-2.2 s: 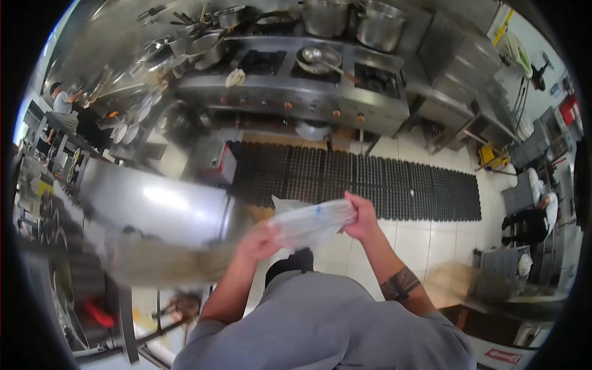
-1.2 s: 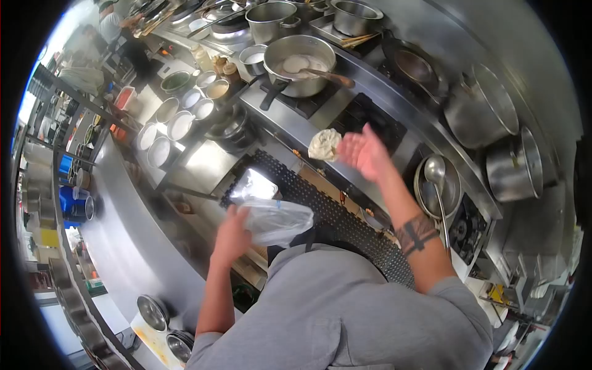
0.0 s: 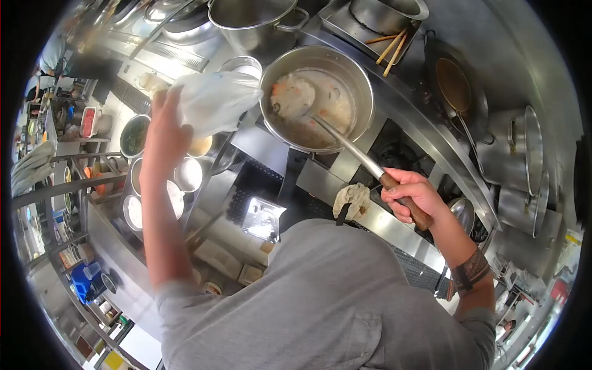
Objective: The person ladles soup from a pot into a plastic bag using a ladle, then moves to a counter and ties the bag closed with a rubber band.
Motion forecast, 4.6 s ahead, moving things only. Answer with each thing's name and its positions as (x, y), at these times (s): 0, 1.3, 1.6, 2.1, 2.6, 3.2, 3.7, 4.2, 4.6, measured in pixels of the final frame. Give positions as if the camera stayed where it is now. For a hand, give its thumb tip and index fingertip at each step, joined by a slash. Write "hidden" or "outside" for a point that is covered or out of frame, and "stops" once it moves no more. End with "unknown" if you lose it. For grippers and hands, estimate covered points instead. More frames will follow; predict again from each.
clear plastic bag: (216, 102) (315, 93) (315, 99) (318, 96) (279, 83) (267, 105) (266, 106) (285, 104) (296, 112)
steel ladle with wooden handle: (352, 148) (439, 177) (411, 185) (394, 172) (389, 162) (348, 154) (366, 164) (441, 172) (437, 205)
left hand: (180, 126)/(182, 86) (324, 93)/(330, 54) (332, 95)/(343, 58) (313, 93)/(301, 44) (272, 79)/(262, 36) (245, 110)/(242, 55) (242, 111)/(236, 56) (283, 91)/(273, 40) (300, 84)/(290, 34)
right hand: (392, 192)/(375, 179) (474, 236)/(470, 241) (440, 246)/(438, 249) (423, 260)/(428, 226) (408, 239)/(407, 203) (374, 200)/(364, 172) (403, 212)/(388, 198) (480, 244)/(469, 231) (480, 281)/(463, 271)

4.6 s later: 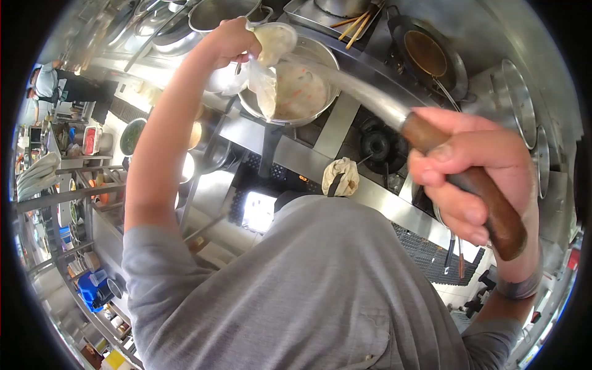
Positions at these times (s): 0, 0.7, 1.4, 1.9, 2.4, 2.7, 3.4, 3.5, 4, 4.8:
clear plastic bag: (259, 81) (244, 83) (238, 81) (227, 84) (233, 82) (240, 80) (252, 85) (254, 87) (245, 87) (234, 85)
steel ladle with wooden handle: (365, 94) (321, 129) (348, 88) (331, 109) (337, 115) (367, 103) (361, 125) (336, 145) (326, 131) (323, 97)
left hand: (255, 54)/(249, 22) (223, 65)/(208, 37) (212, 79)/(205, 44) (200, 87)/(195, 48) (204, 83)/(198, 45) (216, 75)/(210, 36) (247, 54)/(238, 23) (247, 50)/(238, 22) (215, 69)/(206, 43) (193, 86)/(194, 51)
right hand: (448, 157)/(422, 153) (387, 216)/(381, 172) (389, 116)/(375, 95) (373, 120)/(368, 121) (372, 144)/(356, 137) (416, 146)/(401, 139) (449, 199)/(411, 195) (396, 227)/(381, 225) (401, 221)/(391, 177) (354, 140)/(346, 110)

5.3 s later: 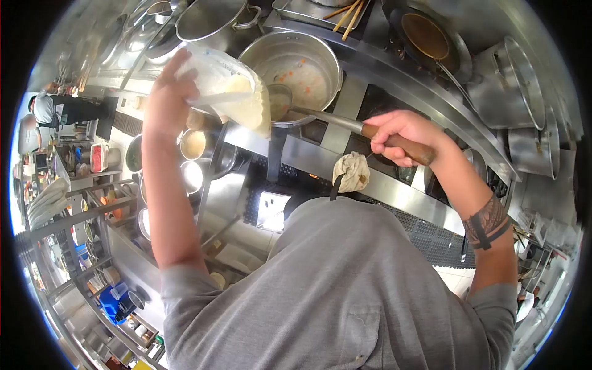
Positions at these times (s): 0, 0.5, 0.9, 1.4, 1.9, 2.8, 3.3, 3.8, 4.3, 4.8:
clear plastic bag: (231, 91) (230, 92) (243, 89) (237, 91) (237, 97) (222, 91) (221, 91) (228, 90) (233, 90) (245, 98)
steel ladle with wooden handle: (342, 121) (365, 106) (400, 93) (324, 159) (344, 118) (327, 72) (342, 96) (329, 102) (381, 93) (336, 162)
left hand: (188, 90)/(195, 59) (197, 90)/(195, 48) (215, 74)/(208, 43) (211, 65)/(193, 43) (201, 91)/(188, 60) (193, 102)/(187, 63) (187, 105)/(182, 64) (190, 104)/(187, 66) (204, 91)/(199, 55) (225, 69)/(208, 47)
right hand: (379, 140)/(364, 138) (420, 152)/(396, 133) (502, 167)/(488, 164) (383, 238)/(369, 183) (410, 222)/(395, 174) (398, 98)/(367, 75) (393, 113)/(377, 105) (358, 125)/(351, 125) (445, 146)/(429, 140) (391, 263)/(365, 194)

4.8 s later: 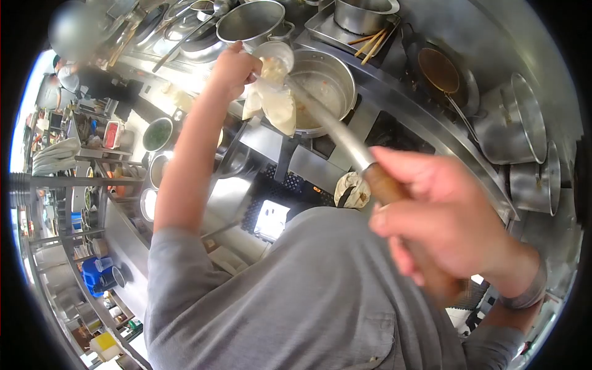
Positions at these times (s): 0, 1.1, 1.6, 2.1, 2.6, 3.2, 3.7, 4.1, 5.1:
clear plastic bag: (270, 98) (260, 91) (258, 91) (256, 91) (260, 92) (267, 93) (261, 96) stops
steel ladle with wooden handle: (338, 131) (335, 103) (343, 92) (352, 126) (352, 115) (367, 101) (356, 103) (354, 92) (349, 115)
left hand: (259, 68)/(247, 48) (228, 88)/(229, 66) (231, 91)/(228, 64) (226, 94)/(227, 63) (229, 92)/(227, 65) (246, 79)/(237, 56) (229, 94)/(234, 81) (231, 90)/(233, 69) (229, 90)/(227, 67)
right hand: (377, 215)/(360, 169) (374, 145)/(360, 121) (392, 118)/(369, 99) (390, 148)/(373, 130) (388, 146)/(373, 134) (431, 184)/(413, 136) (410, 190)/(401, 146) (406, 117)/(384, 98) (378, 141)/(365, 137)

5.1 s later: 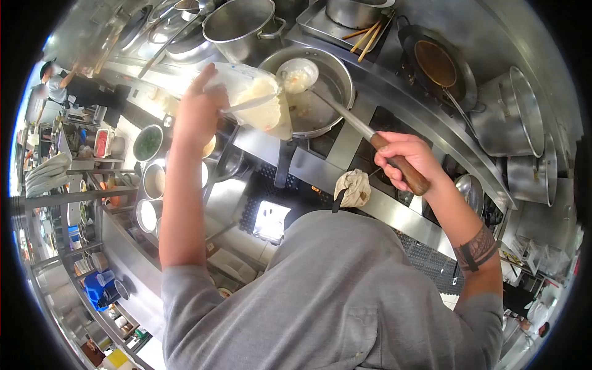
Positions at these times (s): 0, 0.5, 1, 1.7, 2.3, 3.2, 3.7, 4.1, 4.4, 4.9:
steel ladle with wooden handle: (353, 121) (384, 104) (339, 133) (334, 114) (361, 102) (360, 111) (358, 125) (340, 134) (341, 132) (362, 105)
left hand: (220, 98)/(217, 72) (236, 93)/(222, 64) (228, 96)/(214, 75) (211, 114)/(208, 78) (214, 117)/(210, 83) (219, 113)/(212, 80) (232, 100)/(216, 68) (227, 102)/(211, 74) (227, 100)/(213, 76) (222, 109)/(215, 77)
right hand: (385, 149)/(370, 144) (449, 185)/(425, 141) (410, 235)/(405, 189) (374, 160)/(359, 133) (414, 130)/(391, 111) (401, 152)/(385, 134) (422, 237)/(412, 179) (410, 233)/(407, 189) (397, 228)/(387, 180) (402, 142)/(382, 112)

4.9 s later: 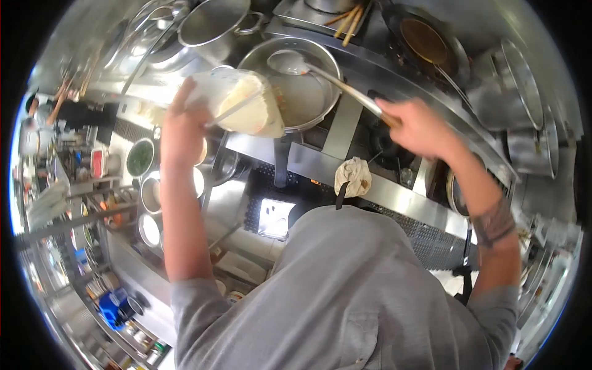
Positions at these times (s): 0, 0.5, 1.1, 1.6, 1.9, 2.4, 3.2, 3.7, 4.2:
steel ladle with wooden handle: (352, 92) (360, 110) (366, 100) (349, 113) (326, 127) (382, 105) (359, 79) (352, 59) (323, 97)
left hand: (204, 116)/(194, 83) (200, 121)/(192, 86) (191, 125)/(195, 87) (211, 103)/(195, 79) (209, 106)/(192, 78) (203, 112)/(191, 82) stops
right hand: (398, 126)/(374, 96) (403, 125)/(371, 105) (411, 135)/(388, 117) (430, 219)/(415, 161) (405, 219)/(395, 175) (411, 149)/(393, 118) (422, 86)/(398, 80) (410, 52)/(403, 54) (345, 104)/(343, 110)

